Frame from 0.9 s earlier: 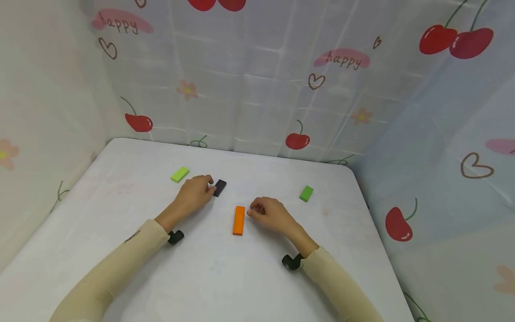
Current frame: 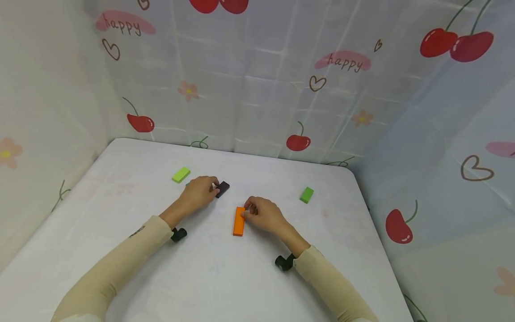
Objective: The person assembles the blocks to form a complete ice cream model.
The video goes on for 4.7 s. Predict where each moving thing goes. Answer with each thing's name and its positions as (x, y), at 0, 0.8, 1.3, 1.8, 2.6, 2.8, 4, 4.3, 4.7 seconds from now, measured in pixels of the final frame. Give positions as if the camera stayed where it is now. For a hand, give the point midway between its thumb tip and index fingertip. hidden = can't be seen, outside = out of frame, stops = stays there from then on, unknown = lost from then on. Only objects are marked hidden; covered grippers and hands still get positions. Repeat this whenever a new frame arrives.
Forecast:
black block: (222, 189) (230, 195) (233, 198) (236, 202) (237, 203) (237, 204) (238, 213) stops
long orange block: (239, 222) (238, 225) (237, 229) (236, 233) stops
left hand: (221, 189) (230, 192) (234, 195) (237, 198) (236, 199) (236, 201) (236, 210) stops
right hand: (246, 213) (244, 216) (243, 219) (243, 223) (246, 200) (246, 201) (247, 211) stops

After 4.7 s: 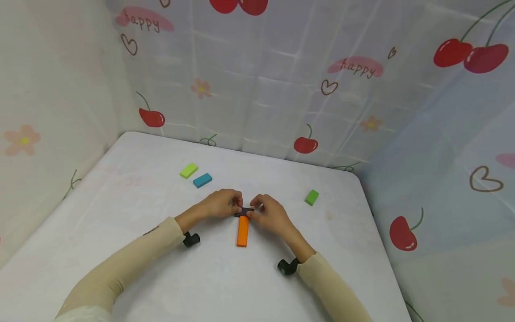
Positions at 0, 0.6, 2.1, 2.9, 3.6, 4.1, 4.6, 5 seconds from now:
blue block: (202, 180) (202, 180) (206, 181) (219, 186) (235, 192) (243, 196) (246, 200) (247, 204)
left hand: (242, 209) (243, 209) (205, 179) (220, 184) (237, 190) (245, 193) (249, 198) (249, 201)
right hand: (251, 211) (247, 221) stops

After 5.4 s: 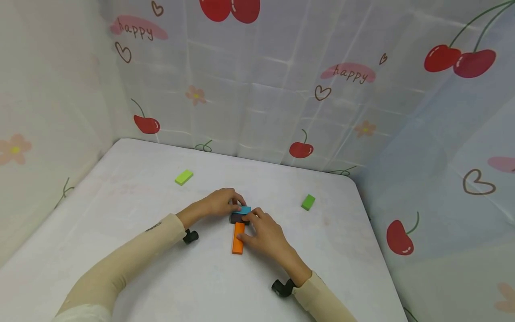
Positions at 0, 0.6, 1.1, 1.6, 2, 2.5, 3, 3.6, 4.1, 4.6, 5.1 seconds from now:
lime yellow block: (183, 177) (183, 177) (183, 177) (183, 177) (183, 177) (185, 178) (185, 178) (191, 179) (198, 179) (206, 180) (216, 183)
left hand: (245, 208) (245, 207) (245, 208) (212, 186) (179, 173) (184, 175) (185, 176) (190, 177) (198, 178) (207, 179) (217, 181)

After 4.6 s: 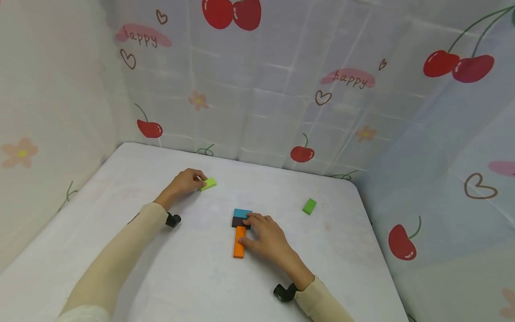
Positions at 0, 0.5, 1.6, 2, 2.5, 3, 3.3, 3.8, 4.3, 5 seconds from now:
lime yellow block: (208, 183) (217, 187) (234, 194) (237, 195) (242, 199) (245, 203) stops
left hand: (208, 183) (218, 185) (235, 191) (238, 193) (243, 196) (246, 200) (246, 202) (246, 204) (246, 213) (247, 223)
right hand: (243, 231) (243, 231) (244, 231) (243, 231) (243, 231) (244, 231) (244, 231) (244, 231) (247, 227) (314, 203)

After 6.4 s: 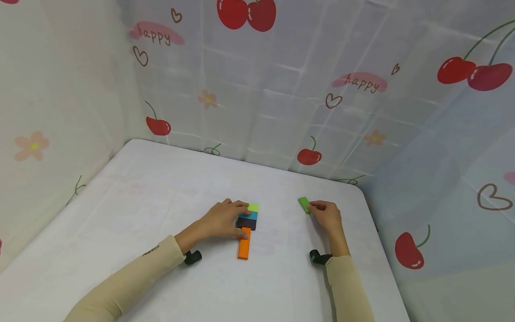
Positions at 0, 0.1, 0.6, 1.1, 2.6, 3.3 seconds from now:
green block: (305, 205) (303, 204) (292, 201) (278, 198) (250, 198) (250, 200)
right hand: (312, 204) (310, 203) (299, 200) (284, 197) (256, 197) (255, 198)

